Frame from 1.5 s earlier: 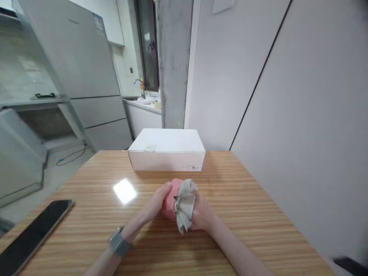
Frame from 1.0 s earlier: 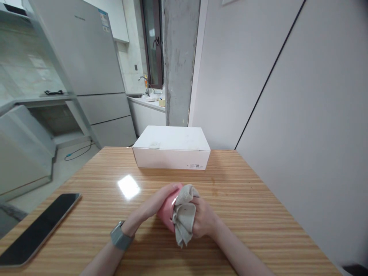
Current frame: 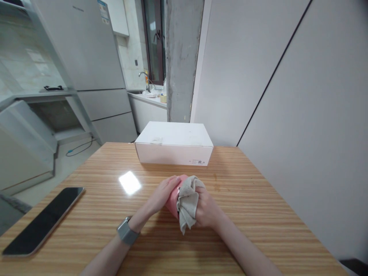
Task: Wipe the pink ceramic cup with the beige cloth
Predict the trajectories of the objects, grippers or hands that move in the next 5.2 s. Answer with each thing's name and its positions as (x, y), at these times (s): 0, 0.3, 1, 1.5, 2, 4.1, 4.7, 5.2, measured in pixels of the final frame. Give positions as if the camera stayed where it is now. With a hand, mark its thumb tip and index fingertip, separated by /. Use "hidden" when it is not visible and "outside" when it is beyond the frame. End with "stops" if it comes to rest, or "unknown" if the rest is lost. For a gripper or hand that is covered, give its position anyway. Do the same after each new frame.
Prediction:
pink ceramic cup: (174, 197) (179, 193) (175, 195) (182, 188) (179, 191) (179, 195) (186, 184) (182, 175)
beige cloth: (189, 202) (192, 199) (191, 201) (196, 197) (195, 199) (192, 205) (202, 192) (198, 183)
left hand: (181, 177)/(185, 186) (181, 177)/(185, 184) (176, 174)/(183, 185) (182, 178)/(188, 178) (175, 175)/(181, 180) unknown
right hand: (181, 212)/(181, 209) (186, 207)/(184, 208) (183, 211)/(178, 209) (189, 207)/(186, 204) (187, 208)/(184, 206) (188, 212)/(186, 216) (192, 203)/(188, 197) (193, 189)/(185, 185)

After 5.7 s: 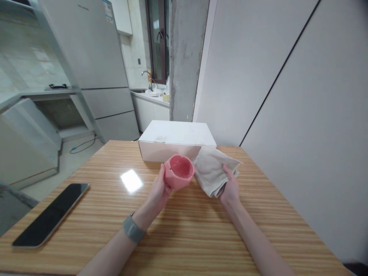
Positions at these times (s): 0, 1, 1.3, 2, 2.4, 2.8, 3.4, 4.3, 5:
pink ceramic cup: (179, 172) (186, 193) (180, 184) (189, 189) (189, 183) (189, 189) (192, 184) (181, 179) (189, 189)
beige cloth: (213, 170) (198, 177) (195, 176) (201, 173) (203, 172) (200, 174) (206, 171) hidden (201, 178)
left hand: (166, 164)/(176, 161) (176, 172)/(184, 177) (170, 169)/(180, 169) (179, 172)/(189, 177) (177, 172)/(189, 173) (177, 172)/(191, 178) (179, 172)/(190, 175) (172, 166)/(182, 165) (179, 172)/(190, 177)
right hand: (220, 166)/(217, 163) (199, 174)/(192, 176) (195, 179)/(191, 171) (203, 171)/(197, 169) (205, 173)/(200, 167) (204, 172)/(198, 170) (209, 171)/(202, 166) unknown

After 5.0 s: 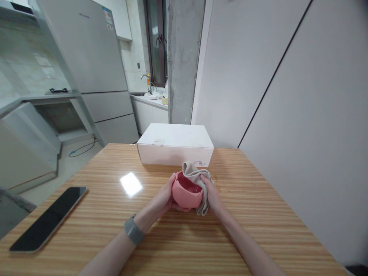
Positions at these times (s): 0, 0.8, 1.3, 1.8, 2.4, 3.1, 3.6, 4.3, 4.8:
pink ceramic cup: (187, 191) (189, 194) (182, 185) (190, 190) (185, 183) (186, 181) (183, 180) (185, 183) (186, 186)
beige cloth: (199, 180) (200, 176) (195, 177) (201, 176) (198, 189) (194, 205) (193, 206) (205, 183) (204, 178)
left hand: (176, 174)/(188, 179) (179, 175)/(188, 179) (175, 174)/(182, 174) (180, 177)/(188, 175) (178, 179)/(177, 168) (191, 200)/(178, 165) (189, 199)/(174, 162) (192, 197)/(178, 166) (194, 200)/(180, 169)

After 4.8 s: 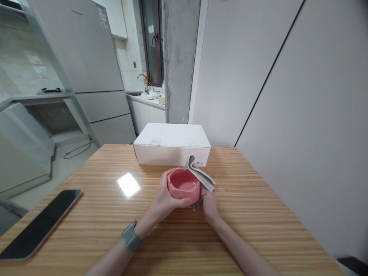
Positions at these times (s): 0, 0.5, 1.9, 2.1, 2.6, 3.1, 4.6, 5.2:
pink ceramic cup: (183, 186) (182, 183) (188, 188) (182, 182) (188, 179) (182, 183) (182, 174) (188, 180)
left hand: (191, 200)/(177, 169) (175, 176)/(177, 171) (191, 199)/(181, 171) (187, 191)/(174, 168) (181, 183)/(178, 170) (186, 193)/(178, 167) (180, 182)/(170, 163) (191, 201)/(178, 166)
right hand: (199, 179)/(194, 176) (201, 181)/(195, 170) (206, 175)/(201, 174) (202, 174)/(194, 171) (208, 173)/(202, 169) (203, 174)/(197, 171) (205, 173)/(197, 168) (204, 171)/(194, 168)

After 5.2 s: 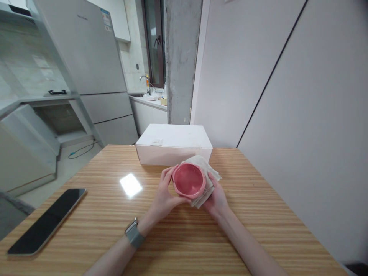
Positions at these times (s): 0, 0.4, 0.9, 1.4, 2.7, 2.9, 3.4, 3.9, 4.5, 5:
pink ceramic cup: (189, 180) (186, 177) (176, 172) (198, 179) (231, 179) stops
beige cloth: (206, 180) (195, 199) (220, 191) (247, 230) (257, 230) stops
left hand: (192, 201)/(180, 166) (189, 194)/(175, 164) (174, 177)/(168, 165) (199, 185)/(189, 170) (236, 193)/(227, 174) (216, 198)/(215, 188) (159, 220)/(158, 226) stops
right hand: (205, 172)/(195, 169) (198, 174)/(188, 174) (233, 183)/(222, 180) (254, 219)/(251, 206) (270, 210)/(269, 200) (245, 212)/(242, 206) (201, 222)/(205, 234) stops

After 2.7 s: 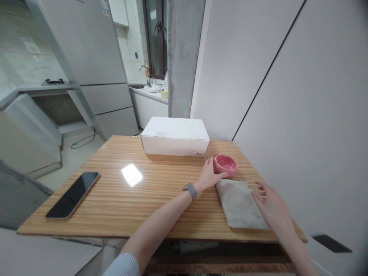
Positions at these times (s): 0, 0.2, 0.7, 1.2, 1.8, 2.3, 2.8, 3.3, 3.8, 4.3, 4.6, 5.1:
pink ceramic cup: (225, 166) (224, 165) (224, 165) (224, 165) (224, 165) (224, 165) (224, 165) (224, 165) (226, 165) (213, 165) (164, 163) (141, 160)
left hand: (227, 176)/(221, 161) (211, 179)/(210, 172) (164, 196)/(163, 201) (164, 195)/(163, 199) (164, 195)/(163, 199) (164, 195)/(163, 199) (164, 194)/(163, 199) (189, 192)/(188, 193) (229, 179)/(218, 152) (217, 176)/(210, 154) (168, 173)/(159, 152) (146, 166)/(134, 154)
right hand: (253, 189)/(254, 182) (232, 189)/(231, 185) (197, 198)/(200, 206) (198, 198)/(200, 206) (199, 198)/(200, 206) (199, 199)/(199, 206) (199, 198)/(200, 206) (198, 200)/(199, 207) (200, 198)/(201, 206) (201, 198)/(202, 206) (199, 197)/(200, 205) (210, 209)/(208, 209)

